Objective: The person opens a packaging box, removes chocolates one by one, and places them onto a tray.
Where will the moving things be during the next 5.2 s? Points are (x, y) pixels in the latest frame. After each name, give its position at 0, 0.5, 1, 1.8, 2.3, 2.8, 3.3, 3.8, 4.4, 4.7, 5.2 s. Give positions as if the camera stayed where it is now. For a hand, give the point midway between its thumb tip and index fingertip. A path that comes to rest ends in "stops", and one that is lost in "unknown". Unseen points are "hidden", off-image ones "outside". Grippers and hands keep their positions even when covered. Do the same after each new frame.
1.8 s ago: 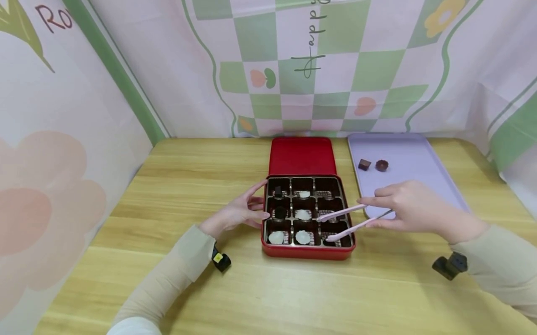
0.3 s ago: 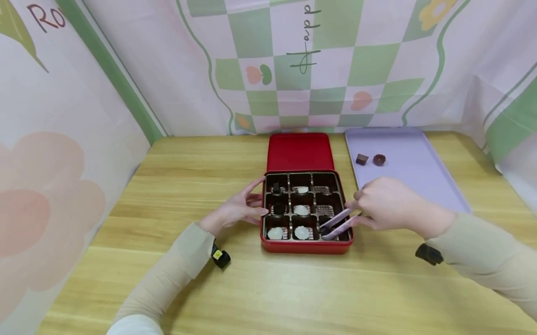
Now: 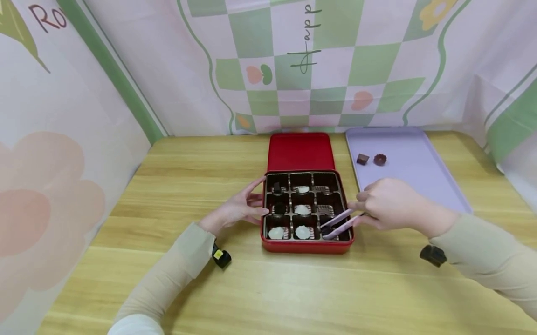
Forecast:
lilac tongs: (347, 219) (350, 217) (354, 218) (354, 214) (354, 210) (351, 210) (354, 204) (359, 197) (375, 191) (390, 184) (421, 168)
dark chocolate piece: (328, 231) (329, 226) (330, 224) (330, 217) (329, 213) (325, 211) (327, 206) (333, 196) (349, 188) (363, 180) (395, 161)
right hand: (360, 216) (366, 214) (374, 215) (376, 211) (375, 210) (371, 207) (373, 202) (380, 197) (396, 192) (412, 186) (441, 169)

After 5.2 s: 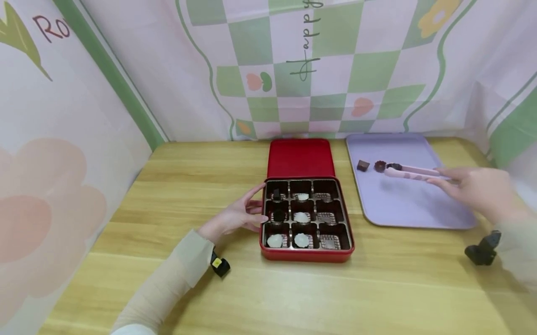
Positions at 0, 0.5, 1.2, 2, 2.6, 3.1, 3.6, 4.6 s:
lilac tongs: (421, 174) (428, 170) (426, 170) (428, 165) (400, 169) (367, 177) (343, 177) (318, 179)
right hand: (442, 176) (447, 171) (445, 171) (451, 169) (418, 170) (386, 176) (362, 175) (333, 178)

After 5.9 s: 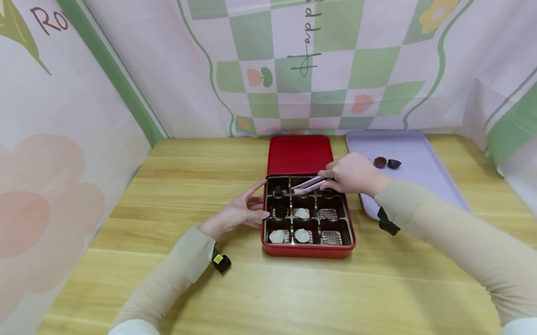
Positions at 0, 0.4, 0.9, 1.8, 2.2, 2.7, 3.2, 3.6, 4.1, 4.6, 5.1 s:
lilac tongs: (317, 182) (321, 182) (323, 178) (342, 185) (353, 185) (376, 178) (396, 170) (396, 173) (392, 176) (394, 165) (379, 165)
square white chocolate: (300, 190) (301, 188) (302, 183) (316, 187) (328, 185) (349, 176) (369, 168) (368, 172) (365, 176) stops
right hand: (331, 182) (340, 180) (340, 178) (362, 185) (375, 186) (399, 183) (419, 175) (416, 177) (411, 180) (413, 169) (396, 168)

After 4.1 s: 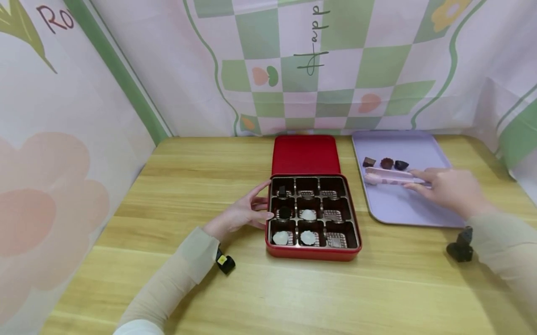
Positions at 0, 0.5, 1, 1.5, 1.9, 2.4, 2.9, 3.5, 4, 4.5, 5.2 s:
lilac tongs: (399, 178) (402, 167) (387, 166) (363, 174) (349, 185) (339, 198) (330, 198) (322, 202) (324, 202) (324, 200) (330, 197)
round white chocolate: (308, 215) (308, 215) (308, 215) (308, 215) (308, 215) (308, 215) (308, 215) (308, 215) (305, 212) (305, 211) (308, 204)
right hand: (419, 181) (422, 171) (404, 170) (384, 176) (370, 185) (352, 196) (344, 195) (339, 201) (339, 200) (340, 198) (350, 195)

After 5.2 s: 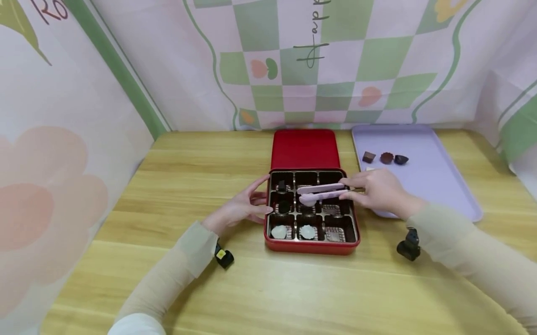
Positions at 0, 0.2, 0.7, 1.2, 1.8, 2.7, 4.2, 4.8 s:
lilac tongs: (330, 192) (336, 182) (359, 175) (381, 173) (412, 170) (417, 173) (360, 196) (345, 210)
round white chocolate: (308, 199) (312, 189) (332, 182) (353, 176) (383, 171) (389, 174) stops
right hand: (350, 189) (355, 181) (380, 176) (399, 176) (433, 174) (438, 176) (378, 196) (362, 210)

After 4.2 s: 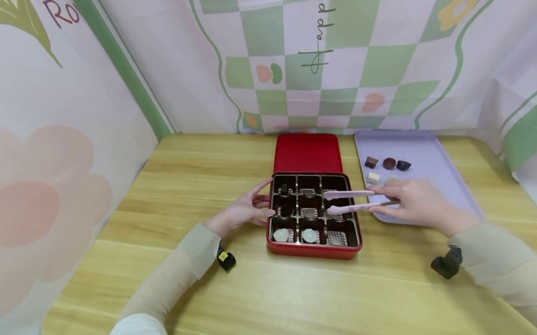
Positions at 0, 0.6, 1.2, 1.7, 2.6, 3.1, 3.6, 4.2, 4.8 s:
lilac tongs: (362, 200) (348, 214) (339, 220) (332, 219) (324, 224) (326, 224) (327, 223) (331, 221) (336, 214)
round white chocolate: (310, 235) (310, 235) (310, 235) (310, 235) (310, 235) (307, 236) (308, 235) (308, 229) (311, 219)
right hand: (380, 201) (365, 214) (354, 218) (349, 216) (339, 220) (341, 221) (344, 220) (349, 218) (356, 212)

